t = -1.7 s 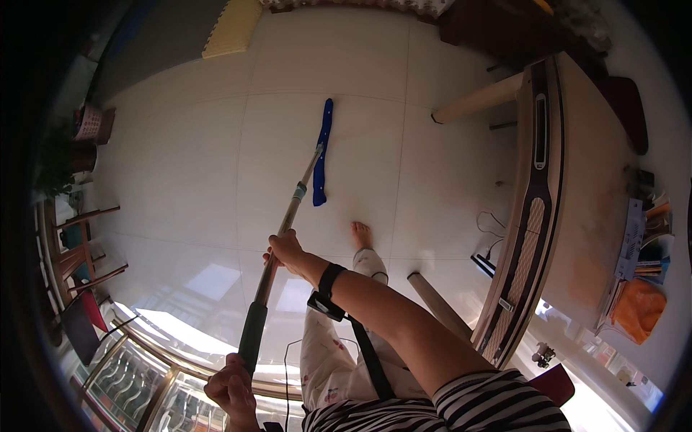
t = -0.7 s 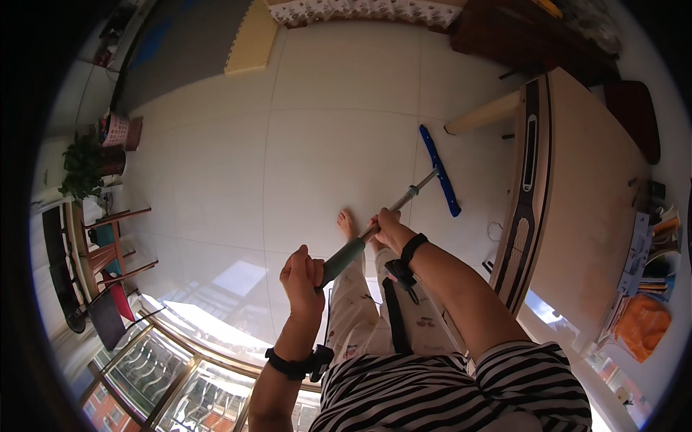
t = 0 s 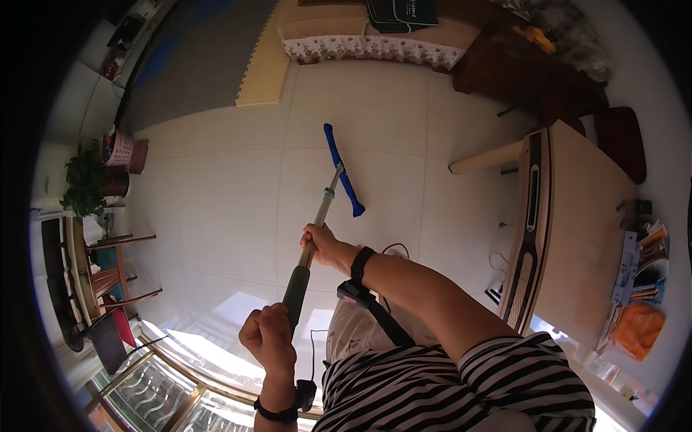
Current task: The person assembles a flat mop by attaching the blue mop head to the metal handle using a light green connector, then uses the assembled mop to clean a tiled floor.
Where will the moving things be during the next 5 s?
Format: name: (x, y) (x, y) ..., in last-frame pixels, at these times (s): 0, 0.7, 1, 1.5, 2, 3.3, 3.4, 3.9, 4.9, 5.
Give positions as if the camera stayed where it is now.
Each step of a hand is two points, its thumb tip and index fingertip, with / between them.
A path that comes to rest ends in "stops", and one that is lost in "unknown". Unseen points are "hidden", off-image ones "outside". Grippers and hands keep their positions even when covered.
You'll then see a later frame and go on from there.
flat mop with blue head and metal handle: (329, 194) (484, 105) (495, 111) (459, 73) (477, 54) (506, 74) (508, 75) (518, 100) (490, 78) (480, 74)
left hand: (266, 307)/(271, 335) (485, 120)/(477, 119) (502, 100)/(492, 101) (443, 55)/(435, 55) (458, 25)/(450, 18) (477, 42)/(474, 50) (479, 44)/(474, 51) (515, 66)/(510, 71) (444, 55)/(449, 63) (435, 48)/(439, 57)
right hand: (306, 227)/(312, 226) (457, 129)/(459, 138) (472, 132)/(474, 136) (419, 100)/(419, 104) (449, 79)/(451, 83) (486, 98)/(486, 98) (488, 99)/(489, 99) (512, 128)/(511, 127) (466, 106)/(466, 108) (457, 102)/(459, 103)

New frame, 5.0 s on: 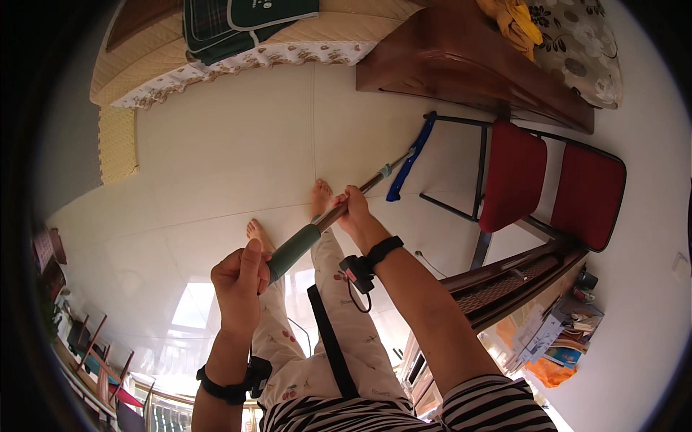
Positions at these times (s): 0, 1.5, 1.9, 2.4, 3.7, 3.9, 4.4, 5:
flat mop with blue head and metal handle: (386, 171) (285, 186) (254, 173) (192, 185) (154, 267) (152, 320) (143, 273) (170, 274)
left hand: (255, 242)/(267, 271) (173, 357)/(196, 378) (159, 374)/(186, 391) (145, 386)/(170, 403) (183, 420)/(199, 430) outside (167, 423)/outside (166, 424)/outside
right hand: (347, 185)/(349, 190) (272, 210)/(273, 215) (256, 208)/(260, 213) (220, 218)/(222, 223) (206, 292)/(209, 290) (181, 340)/(190, 334) (177, 287)/(182, 289) (195, 287)/(197, 289)

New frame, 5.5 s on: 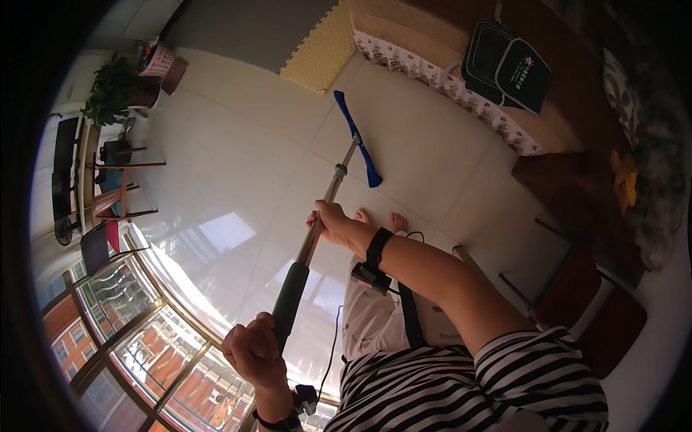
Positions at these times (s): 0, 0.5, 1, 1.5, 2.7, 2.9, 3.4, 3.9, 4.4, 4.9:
flat mop with blue head and metal handle: (341, 171) (425, 183) (269, 192) (208, 168) (182, 121) (176, 146) (237, 278) (311, 297) (214, 204) (192, 147)
left hand: (237, 325)/(253, 358) (375, 259)/(376, 266) (209, 287)/(219, 302) (204, 258)/(202, 268) (193, 139)/(185, 149) (176, 184)/(170, 196) (254, 366)/(283, 354) (338, 305)/(352, 304) (219, 201)/(227, 201) (183, 151)/(190, 148)
right hand: (316, 203)/(316, 207) (410, 192)/(411, 194) (280, 218)/(281, 219) (235, 192)/(238, 193) (217, 132)/(220, 130) (218, 160)/(219, 160) (295, 271)/(299, 270) (364, 281)/(363, 277) (264, 192)/(265, 188) (227, 140)/(226, 137)

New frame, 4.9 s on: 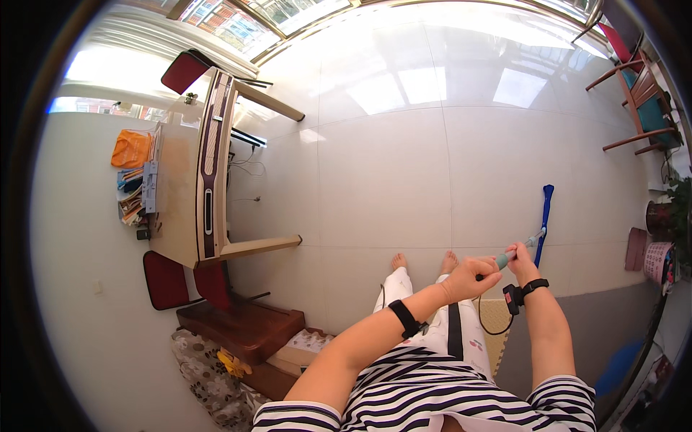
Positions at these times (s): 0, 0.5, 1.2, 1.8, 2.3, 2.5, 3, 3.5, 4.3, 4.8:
flat mop with blue head and metal handle: (530, 242) (411, 184) (318, 181) (424, 85) (532, 91) (563, 125) (579, 212) (530, 107) (429, 43) (533, 38)
left hand: (496, 275)/(485, 282) (341, 268)/(335, 284) (277, 252)/(282, 268) (415, 129)/(410, 140) (546, 129)/(538, 121) (565, 145)/(559, 139) (575, 178)/(564, 181) (475, 75)/(464, 88) (407, 34)/(405, 45) (550, 52)/(543, 49)
right hand: (513, 242)/(516, 245) (397, 210)/(399, 212) (317, 224)/(318, 226) (404, 124)/(405, 126) (503, 116)/(502, 119) (524, 147)/(525, 150) (546, 217)/(549, 221) (486, 132)/(491, 135) (399, 78)/(399, 81) (509, 60)/(508, 63)

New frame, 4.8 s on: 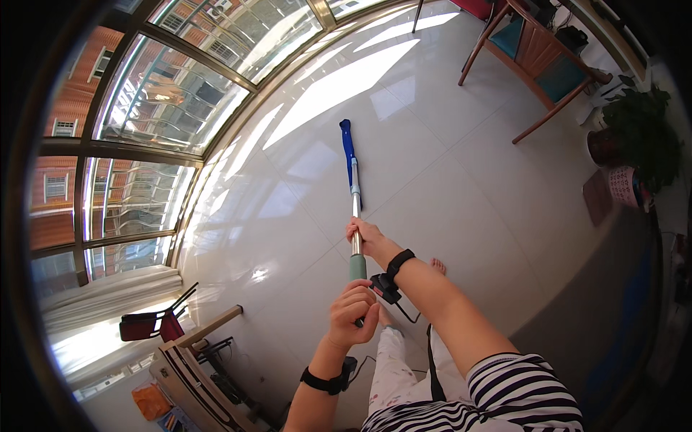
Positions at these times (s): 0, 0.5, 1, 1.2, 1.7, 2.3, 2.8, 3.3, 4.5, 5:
flat mop with blue head and metal handle: (355, 191) (509, 209) (541, 293) (530, 264) (394, 112) (340, 94) (422, 73) (519, 153) (582, 321) (548, 366)
left hand: (376, 301)/(365, 317) (500, 332)/(490, 337) (517, 309)/(507, 319) (512, 290)/(494, 300) (314, 184)/(307, 213) (335, 108)/(326, 129) (427, 119)/(410, 121) (515, 212)/(506, 205) (563, 379)/(564, 375) (522, 425)/(524, 422)
right hand: (351, 217)/(352, 222) (469, 233)/(469, 235) (505, 283)/(508, 288) (489, 252)/(494, 258) (354, 151)/(358, 154) (326, 129)/(326, 132) (405, 107)/(404, 111) (471, 170)/(470, 173) (546, 309)/(544, 311) (516, 339)/(513, 341)

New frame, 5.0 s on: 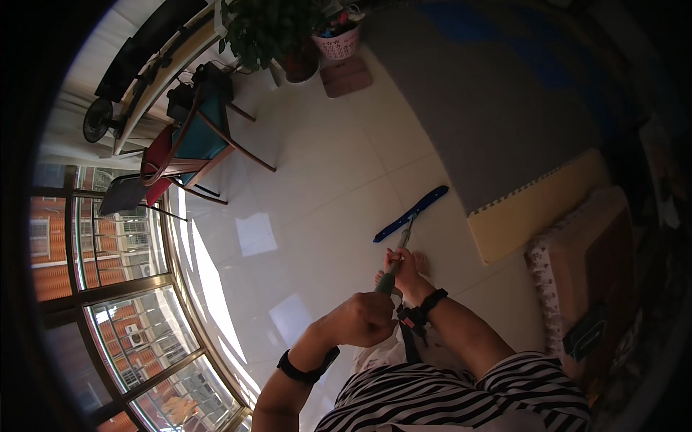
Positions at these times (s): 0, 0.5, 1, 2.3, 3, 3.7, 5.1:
flat mop with blue head and metal handle: (405, 233) (412, 201) (456, 215) (423, 202) (388, 180) (394, 226) (399, 231)
left hand: (390, 325)/(372, 329) (429, 286)/(426, 299) (500, 306)/(488, 316) (426, 207)/(420, 213) (332, 238)/(339, 227) (387, 252)/(388, 243) (394, 258)/(398, 246)
right hand: (394, 246)/(391, 252) (391, 219)/(394, 223) (433, 236)/(435, 242) (398, 208)/(393, 221) (484, 239)/(480, 238) (469, 208)/(467, 207) (425, 219)/(423, 224)

